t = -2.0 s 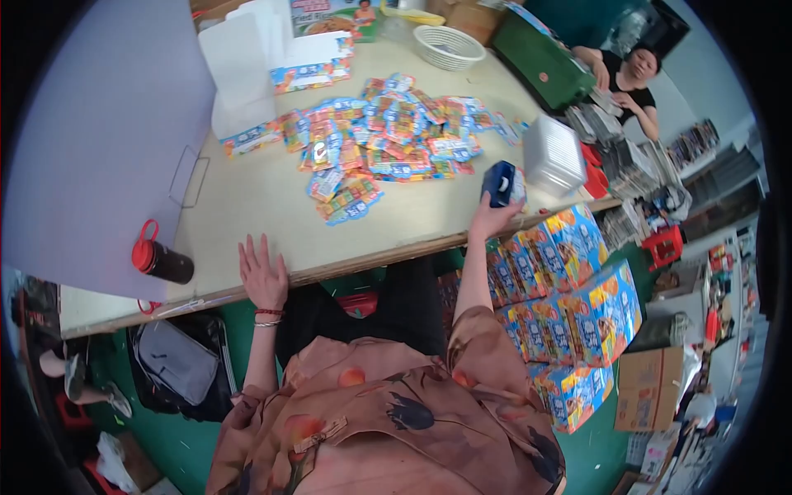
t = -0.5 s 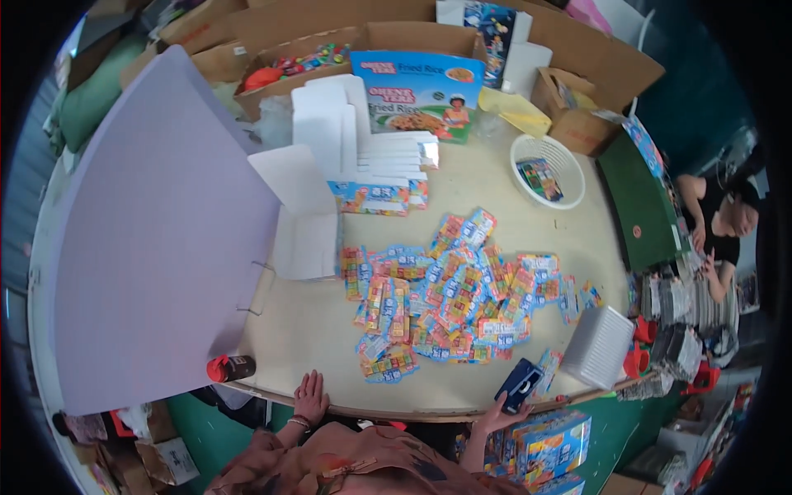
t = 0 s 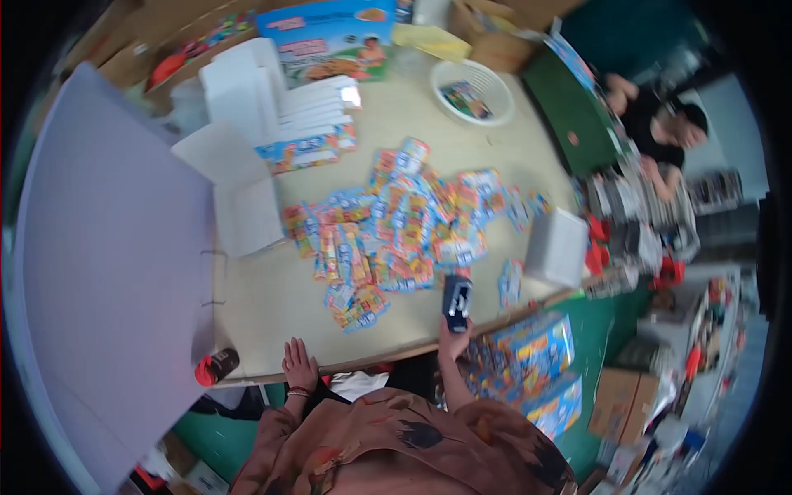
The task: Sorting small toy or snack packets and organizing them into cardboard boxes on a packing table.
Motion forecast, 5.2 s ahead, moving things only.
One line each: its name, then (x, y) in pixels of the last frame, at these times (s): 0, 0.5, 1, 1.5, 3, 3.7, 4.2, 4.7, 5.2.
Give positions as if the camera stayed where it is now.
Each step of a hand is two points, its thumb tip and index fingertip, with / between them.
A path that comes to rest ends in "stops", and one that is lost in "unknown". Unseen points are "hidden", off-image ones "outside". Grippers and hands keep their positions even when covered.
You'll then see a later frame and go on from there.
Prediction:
blue tape dispenser: (457, 302) (459, 300) (458, 300) (456, 300) outside outside outside (592, 479) (630, 458)
left hand: (316, 359)/(302, 339) (322, 350)/(315, 327) unknown
right hand: (446, 317)/(468, 314) (443, 313)/(468, 317) (442, 314)/(466, 317) (438, 314)/(463, 317) outside outside outside (588, 485)/(583, 486) (627, 464)/(624, 466)

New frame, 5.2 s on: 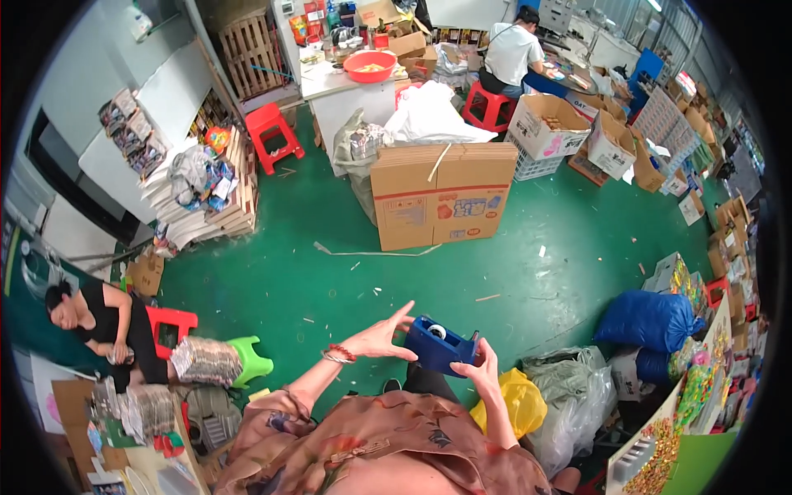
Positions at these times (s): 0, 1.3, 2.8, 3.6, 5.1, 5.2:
blue tape dispenser: (441, 346) (454, 207) (231, 185) (225, 252) (284, 154) (292, 144)
left hand: (413, 358)/(408, 301) (437, 205)/(453, 197) (244, 206)/(248, 221) (229, 259)/(226, 260) (295, 308)/(296, 308) (296, 292)/(297, 292)
right hand: (451, 362)/(468, 350) (450, 222)/(469, 223) (243, 181)/(240, 173) (245, 243)/(224, 234) (287, 159)/(299, 158) (294, 148)/(307, 148)

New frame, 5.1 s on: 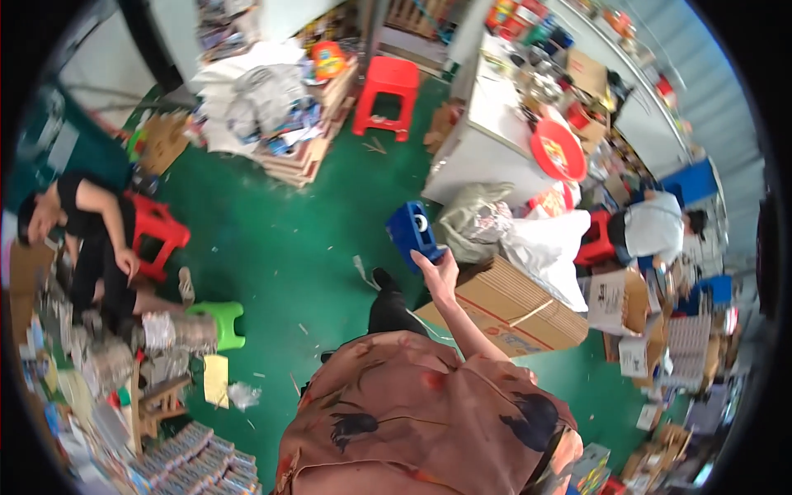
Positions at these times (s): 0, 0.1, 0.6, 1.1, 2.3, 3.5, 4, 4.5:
blue tape dispenser: (413, 235) (430, 216) (506, 126) (500, 116) (512, 115) (159, 250) (134, 268) (123, 288)
left hand: (308, 363)/(306, 354) (317, 347)/(316, 339) (358, 316)/(356, 313) (340, 298)/(339, 297) (359, 399)/(358, 394) (332, 417)/(331, 414) (341, 446)/(341, 443) (269, 458)/(270, 456)
right hand: (415, 252)/(428, 254) (430, 233)/(442, 237) (493, 139)/(506, 147) (483, 126)/(498, 135) (494, 130)/(511, 134) (161, 264)/(167, 245) (130, 286)/(137, 269) (120, 301)/(126, 287)

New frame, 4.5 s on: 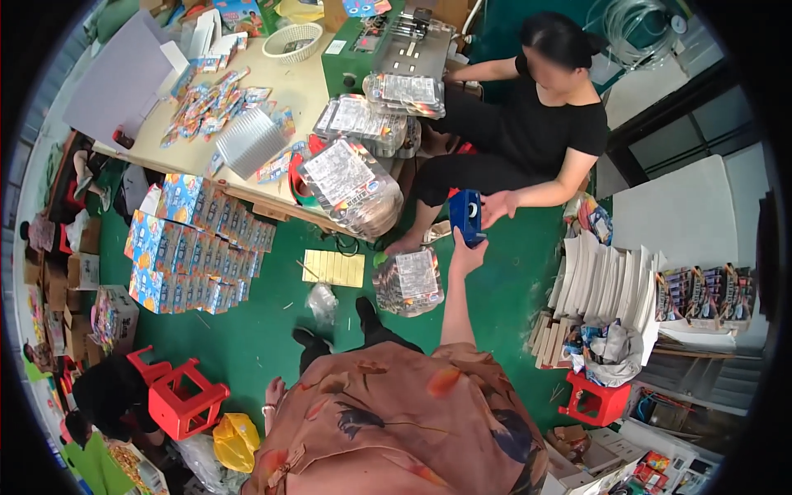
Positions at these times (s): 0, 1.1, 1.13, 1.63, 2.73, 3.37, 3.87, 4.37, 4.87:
blue tape dispenser: (467, 217) (441, 82) (441, 82) (441, 82) (441, 82) hidden hidden hidden hidden
left hand: (281, 379)/(279, 373) (263, 373)/(265, 370) (257, 373)/(259, 369) (179, 379)/(181, 378) (142, 364)/(143, 368) (142, 232)/(144, 218) (151, 233)/(151, 218) (156, 163)/(159, 149) unknown
right hand: (458, 228)/(474, 236) (412, 215)/(430, 216) (404, 220)/(422, 219) (169, 256)/(167, 240) (151, 231)/(148, 211) (163, 235)/(182, 242) (169, 224)/(182, 212) (189, 162)/(201, 159) unknown

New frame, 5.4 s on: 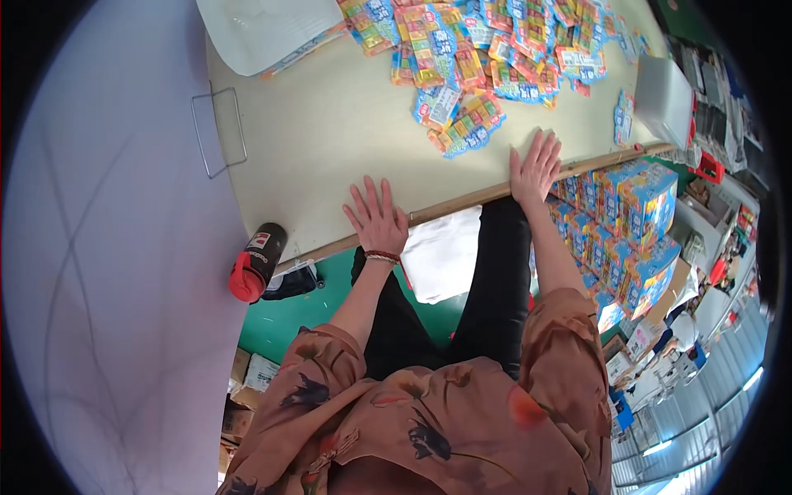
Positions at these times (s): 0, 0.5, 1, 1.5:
right hand: (513, 152)/(542, 133) (512, 155)/(541, 134) (516, 155)/(541, 133) (510, 140)/(529, 121)

